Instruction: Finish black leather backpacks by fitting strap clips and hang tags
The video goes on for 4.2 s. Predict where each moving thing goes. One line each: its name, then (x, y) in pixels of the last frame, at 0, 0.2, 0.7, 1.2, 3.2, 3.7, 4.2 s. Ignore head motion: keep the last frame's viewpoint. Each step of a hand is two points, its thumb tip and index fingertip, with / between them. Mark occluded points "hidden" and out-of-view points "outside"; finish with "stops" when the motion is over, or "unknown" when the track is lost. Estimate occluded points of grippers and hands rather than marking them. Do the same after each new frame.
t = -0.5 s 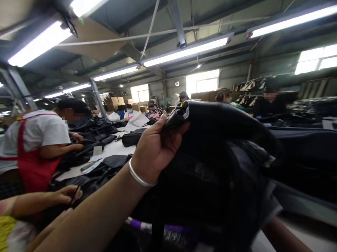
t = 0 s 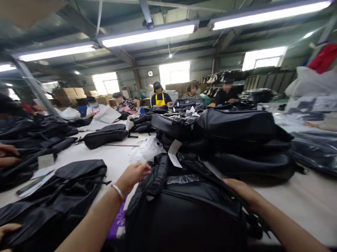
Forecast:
black leather flap backpack: (184, 210) (186, 199) (175, 192) (176, 191) (185, 201) (185, 197) (194, 195)
left hand: (149, 163)/(149, 167) (153, 180)/(154, 188) (135, 171)/(136, 171) (141, 182)/(141, 186) (170, 235)/(180, 217) (210, 237)/(222, 218) (196, 197)/(201, 193)
right hand: (220, 180)/(219, 187) (221, 178)/(216, 185) (210, 187)/(210, 176) (214, 179)/(216, 178) unknown

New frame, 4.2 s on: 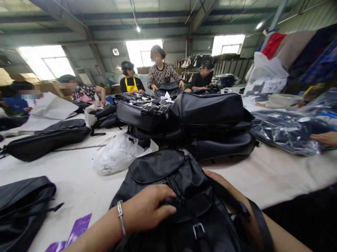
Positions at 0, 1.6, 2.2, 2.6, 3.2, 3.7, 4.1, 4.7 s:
black leather flap backpack: (171, 206) (163, 199) (167, 204) (167, 201) (166, 200) (165, 204) (164, 208) (165, 208)
left hand: (173, 210)/(180, 199) (148, 180)/(154, 181) (138, 209)/(149, 202) (141, 199)/(151, 192) (152, 190)/(154, 191) (150, 188)/(156, 186) (151, 196)/(158, 195) (157, 191)/(156, 190)

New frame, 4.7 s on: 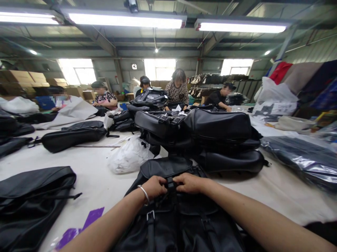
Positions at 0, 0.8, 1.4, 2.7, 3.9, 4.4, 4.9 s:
black leather flap backpack: (174, 210) (174, 207) (175, 185) (173, 202) (174, 201) (173, 205) (176, 197)
left hand: (167, 192)/(166, 191) (164, 201)/(163, 189) (171, 194)/(178, 181) (173, 190)/(173, 189) (174, 187)/(171, 188) (172, 191)/(171, 192) (149, 201)/(163, 197)
right hand: (179, 191)/(173, 189) (181, 189)/(178, 187) (171, 193)/(170, 190) (170, 218)/(170, 219) (185, 195)/(175, 193) (183, 197)/(175, 193) (205, 202)/(195, 196)

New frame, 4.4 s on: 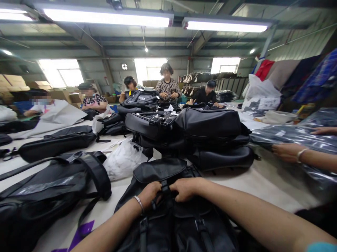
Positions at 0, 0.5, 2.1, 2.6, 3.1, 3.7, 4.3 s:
black leather flap backpack: (168, 210) (171, 202) (165, 203) (164, 201) (163, 205) (164, 211) (157, 231)
left hand: (167, 196)/(166, 197) (143, 210)/(157, 203) unknown
right hand: (178, 201)/(170, 198) (200, 205)/(190, 199) (176, 172)/(176, 170) (174, 162)/(173, 158) (183, 169)/(176, 167) (175, 183)/(170, 172) (204, 195)/(202, 188)

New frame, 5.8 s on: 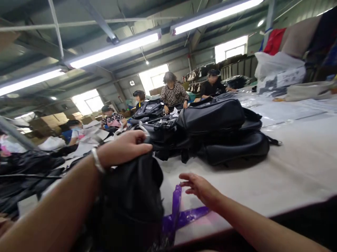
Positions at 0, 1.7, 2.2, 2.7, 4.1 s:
black leather flap backpack: hidden (180, 195) (182, 188) (186, 185) (185, 189)
right hand: (189, 172)/(181, 177) (225, 177)/(229, 182) (218, 160)/(219, 163) (182, 144)/(176, 136) (217, 162)/(209, 151)

